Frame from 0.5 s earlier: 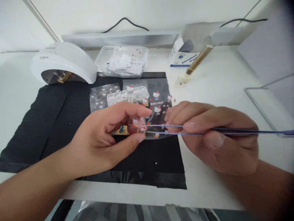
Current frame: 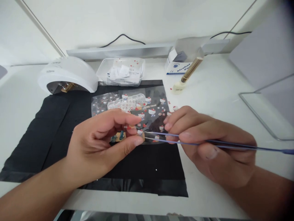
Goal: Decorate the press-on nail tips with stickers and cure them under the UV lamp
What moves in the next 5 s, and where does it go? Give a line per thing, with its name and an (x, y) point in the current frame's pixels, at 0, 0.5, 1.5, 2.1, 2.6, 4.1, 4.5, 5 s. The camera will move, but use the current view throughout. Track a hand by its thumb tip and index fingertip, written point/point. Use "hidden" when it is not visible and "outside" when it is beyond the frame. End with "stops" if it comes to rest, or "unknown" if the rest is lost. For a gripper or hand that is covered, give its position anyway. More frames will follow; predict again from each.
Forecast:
purple tweezers: (221, 144) (225, 147) (230, 146) (227, 144) (225, 153) (222, 146) stops
clear Hello Kitty sticker sheet: (144, 114) (148, 115) (150, 110) (149, 116) (149, 119) (154, 130) stops
left hand: (138, 138)/(141, 121) (138, 137)/(142, 126) (141, 140)/(143, 111) (135, 138)/(143, 124) (139, 127)/(137, 114) (139, 136)/(146, 133) (140, 136)/(146, 134) (140, 139)/(148, 133)
right hand: (198, 151)/(180, 141) (200, 155)/(183, 147) (206, 154)/(185, 143) (198, 146)/(184, 138) (190, 151)/(179, 141) (204, 155)/(182, 147) (200, 156)/(182, 148) (196, 152)/(180, 144)

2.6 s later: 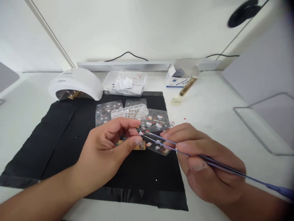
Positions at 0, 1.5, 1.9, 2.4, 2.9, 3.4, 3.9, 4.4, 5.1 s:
purple tweezers: (217, 165) (214, 159) (213, 159) (215, 159) (214, 156) (214, 146) (209, 141) (207, 143) (209, 144)
clear Hello Kitty sticker sheet: (152, 130) (156, 142) (156, 143) (154, 143) (155, 150) (151, 145) (126, 111) stops
small white and red kitty sticker: hidden hidden hidden hidden (144, 152) (148, 150) (151, 150) (147, 152) (143, 148)
left hand: (142, 136)/(141, 125) (142, 145)/(148, 143) (142, 146)/(149, 143) (142, 148)/(150, 143) (144, 156)/(153, 143) (143, 151)/(149, 134) (118, 114)/(114, 101) (138, 151)/(143, 152) (141, 146)/(140, 152)
right hand: (188, 162)/(178, 152) (200, 165)/(181, 157) (197, 166)/(180, 158) (193, 163)/(179, 155) (193, 160)/(177, 154) (197, 147)/(184, 144) (200, 140)/(187, 139) (191, 145)/(181, 143) (193, 145)/(180, 145)

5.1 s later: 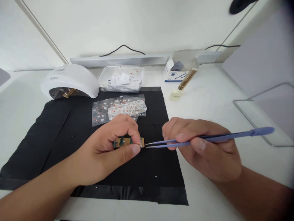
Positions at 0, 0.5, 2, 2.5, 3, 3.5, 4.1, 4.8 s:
purple tweezers: (210, 139) (206, 134) (180, 132) (172, 128) (169, 127) stops
small white and red kitty sticker: (141, 146) (146, 142) (135, 140) (132, 140) stops
left hand: (139, 144)/(138, 150) (138, 146)/(148, 145) (129, 146)/(132, 139) (129, 145)/(131, 139) (128, 145)/(132, 139) (125, 147)/(132, 139) (125, 146)/(132, 147) (125, 142)/(128, 147)
right hand: (193, 141)/(179, 142) (199, 131)/(188, 135) (161, 129)/(155, 131) (153, 128)/(149, 130) (151, 127)/(149, 129) stops

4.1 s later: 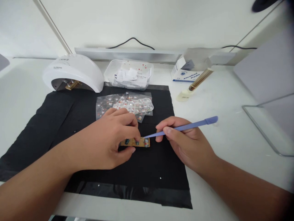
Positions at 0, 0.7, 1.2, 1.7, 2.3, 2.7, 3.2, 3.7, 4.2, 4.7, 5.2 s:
purple tweezers: (180, 128) (180, 128) (180, 128) (187, 125) (190, 122) (192, 122) (195, 121) (195, 117) (189, 94) (178, 105) (188, 106)
clear Hello Kitty sticker sheet: (130, 106) (130, 106) (130, 106) (130, 106) (130, 106) (130, 106) (130, 106) (130, 106) (132, 105) (135, 105) (142, 114)
left hand: (131, 144)/(138, 147) (131, 141)/(134, 146) (138, 142)/(136, 145) (138, 142)/(146, 147) (136, 142)/(138, 142) (137, 144)/(137, 140) (112, 103)/(111, 104) (116, 104)/(118, 102) (130, 122)/(129, 100) (126, 110)/(127, 106) (126, 113)/(135, 113)
right hand: (161, 127)/(157, 128) (160, 126)/(157, 128) (161, 127)/(157, 129) (169, 122)/(171, 126) (172, 118)/(172, 123) (176, 118)/(175, 123) (181, 115)/(176, 119) (177, 112)/(171, 109) (175, 85)/(167, 84) (166, 97)/(160, 95) (177, 97)/(169, 96)

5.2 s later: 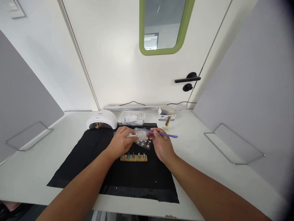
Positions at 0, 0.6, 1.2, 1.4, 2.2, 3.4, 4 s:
purple tweezers: (160, 133) (165, 135) (166, 142) (165, 142) (161, 148) (154, 148) (154, 145)
clear Hello Kitty sticker sheet: (142, 138) (142, 140) (142, 142) (140, 139) (137, 141) (137, 145) (137, 144)
left hand: (134, 138)/(139, 139) (136, 139)/(134, 127) (139, 142)/(138, 134) (135, 137)/(133, 131) (131, 143)/(129, 135) (131, 149)/(133, 143) (130, 151)/(133, 145)
right hand: (154, 129)/(152, 129) (158, 133)/(155, 133) (159, 143)/(153, 139) (157, 142)/(153, 138) (153, 148)/(146, 143) (151, 154)/(144, 145) (153, 149)/(145, 144)

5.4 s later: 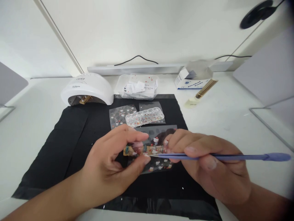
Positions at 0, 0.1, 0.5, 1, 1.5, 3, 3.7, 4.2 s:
purple tweezers: (220, 157) (216, 154) (201, 136) (193, 137) (189, 136) (186, 134) (178, 136) (176, 137)
clear Hello Kitty sticker sheet: (154, 148) (152, 146) (126, 119) (121, 116) stops
small white and orange kitty sticker: (147, 155) (147, 155) (146, 142) (145, 149) (145, 149) (145, 149) (139, 149) (137, 150)
left hand: (145, 157)/(151, 139) (144, 155)/(149, 136) (123, 116)/(117, 101) (138, 158)/(144, 144) (143, 157)/(147, 146) (143, 156)/(147, 148) (134, 156)/(135, 148) (132, 157)/(133, 149)
right hand: (207, 163)/(187, 155) (207, 157)/(189, 154) (186, 132)/(176, 134) (172, 137)/(168, 136) (170, 136)/(166, 136) (168, 134)/(165, 134) (164, 135)/(158, 138) (163, 137)/(157, 140)

